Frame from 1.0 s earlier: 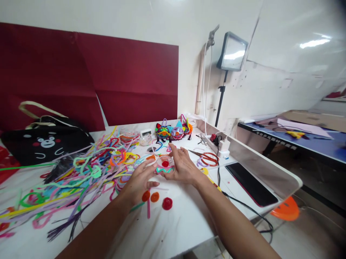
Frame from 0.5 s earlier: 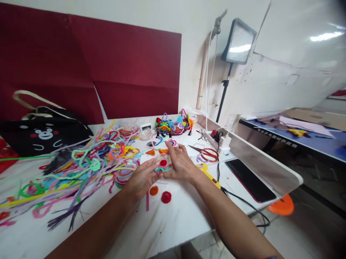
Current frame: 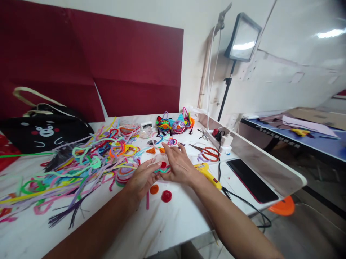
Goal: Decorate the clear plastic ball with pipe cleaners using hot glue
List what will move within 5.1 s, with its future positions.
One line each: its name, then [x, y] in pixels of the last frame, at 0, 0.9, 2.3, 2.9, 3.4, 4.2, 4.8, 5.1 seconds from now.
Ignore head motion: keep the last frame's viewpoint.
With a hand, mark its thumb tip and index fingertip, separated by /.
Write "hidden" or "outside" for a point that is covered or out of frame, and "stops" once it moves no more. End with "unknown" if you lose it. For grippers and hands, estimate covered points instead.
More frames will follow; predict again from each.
clear plastic ball with red and teal decorations: [162, 165] [161, 164] [159, 161] [155, 155] [156, 156] [156, 158] stops
left hand: [162, 163]/[160, 161] [161, 163]/[159, 160] [160, 161]/[157, 156] [156, 157]/[153, 152] [157, 158]/[153, 150] stops
right hand: [160, 173]/[163, 144] [163, 166]/[162, 154] [165, 158]/[161, 154] [168, 153]/[166, 150] [161, 158]/[164, 146] [161, 158]/[162, 150] stops

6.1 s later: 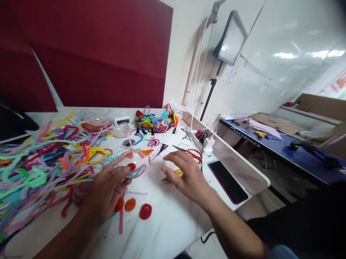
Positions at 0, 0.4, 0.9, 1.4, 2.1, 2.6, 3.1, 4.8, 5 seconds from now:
yellow hot glue gun: [179, 173] [179, 173] [185, 176] [188, 168] [183, 165] [177, 171] [176, 172] stops
right hand: [163, 169]/[161, 162] [203, 187]/[199, 182] [191, 187]/[192, 185] [196, 180]/[195, 177] [176, 179]/[179, 179] [172, 185]/[170, 178] [171, 187]/[169, 179] [171, 188]/[171, 184] [171, 188]/[171, 182]

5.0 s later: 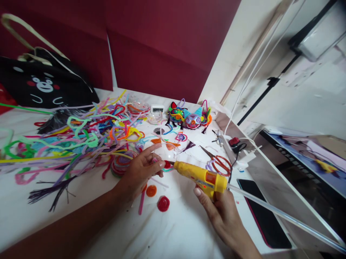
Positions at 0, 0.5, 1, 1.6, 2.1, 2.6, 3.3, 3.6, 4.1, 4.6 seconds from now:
clear plastic ball with red and teal decorations: [165, 159] [165, 159] [166, 158] [166, 159] [166, 159] [166, 158] [166, 157] [160, 152] [160, 151] [167, 157]
yellow hot glue gun: [204, 178] [204, 178] [203, 181] [203, 183] [202, 182] [204, 183] [225, 175] [217, 174] [200, 178] [207, 182]
left hand: [166, 163]/[163, 145] [167, 163]/[162, 145] [167, 162]/[162, 145] [166, 162]/[162, 145] [166, 163]/[162, 145] [166, 162]/[162, 144] [164, 160]/[162, 145] [158, 154]/[157, 142] [158, 154]/[156, 144] [163, 160]/[161, 143]
right hand: [197, 192]/[196, 185] [198, 192]/[197, 182] [198, 193]/[196, 183] [198, 194]/[197, 182] [197, 195]/[196, 183] [198, 196]/[197, 181] [213, 193]/[208, 192] [210, 185]/[214, 193] [196, 183]/[202, 191] [171, 170]/[172, 166]

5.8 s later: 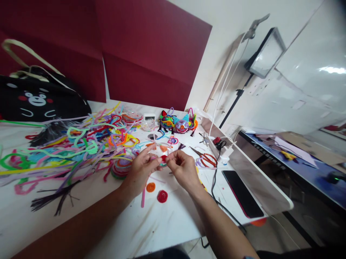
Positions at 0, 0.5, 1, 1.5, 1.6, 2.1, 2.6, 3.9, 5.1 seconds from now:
left hand: [163, 159]/[157, 144] [162, 159]/[157, 146] [161, 159]/[157, 147] [159, 157]/[157, 148] [159, 157]/[157, 148] [158, 156]/[156, 148] [157, 157]/[155, 149] [154, 154]/[160, 149] [152, 155]/[153, 152]
right hand: [167, 159]/[167, 161] [167, 157]/[165, 154] [167, 158]/[160, 156] [165, 157]/[159, 156] [165, 157]/[159, 156] [162, 159]/[159, 155] [163, 160]/[157, 154] [161, 168]/[167, 144] [167, 158]/[171, 144]

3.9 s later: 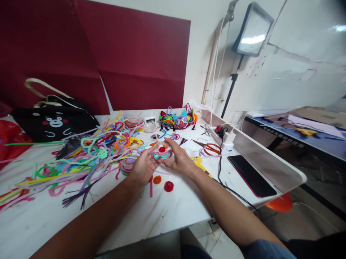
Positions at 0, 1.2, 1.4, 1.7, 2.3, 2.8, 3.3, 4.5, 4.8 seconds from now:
left hand: [154, 149]/[159, 144] [154, 151]/[154, 147] [155, 152]/[156, 147] [156, 151]/[156, 148] [156, 152]/[157, 149] [155, 153]/[158, 148] [152, 150]/[152, 145] [166, 160]/[159, 142] [167, 161]/[159, 142]
right hand: [163, 161]/[164, 138] [166, 150]/[169, 138] [166, 150]/[170, 140] [165, 152]/[170, 140] [164, 156]/[170, 140] [164, 156]/[170, 139] [170, 147]/[171, 143] stops

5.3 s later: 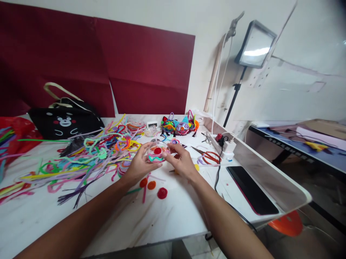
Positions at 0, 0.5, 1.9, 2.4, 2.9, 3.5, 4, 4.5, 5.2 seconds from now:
clear plastic ball with red and teal decorations: [157, 154] [158, 154] [161, 159] [164, 158] [161, 160] [160, 163] [160, 162] [162, 164] [163, 164]
left hand: [163, 164]/[154, 145] [162, 163]/[154, 142] [160, 168]/[157, 150] [147, 163]/[149, 145] [146, 160]/[147, 144] [147, 160]/[147, 144] [152, 157]/[159, 155] [160, 165]/[167, 163] [159, 166]/[167, 162]
right hand: [163, 153]/[165, 146] [159, 162]/[163, 144] [157, 167]/[166, 144] [163, 164]/[169, 143] [160, 168]/[165, 146] [160, 169]/[163, 148] [161, 167]/[166, 148] [170, 174]/[170, 158] [176, 186]/[175, 171]

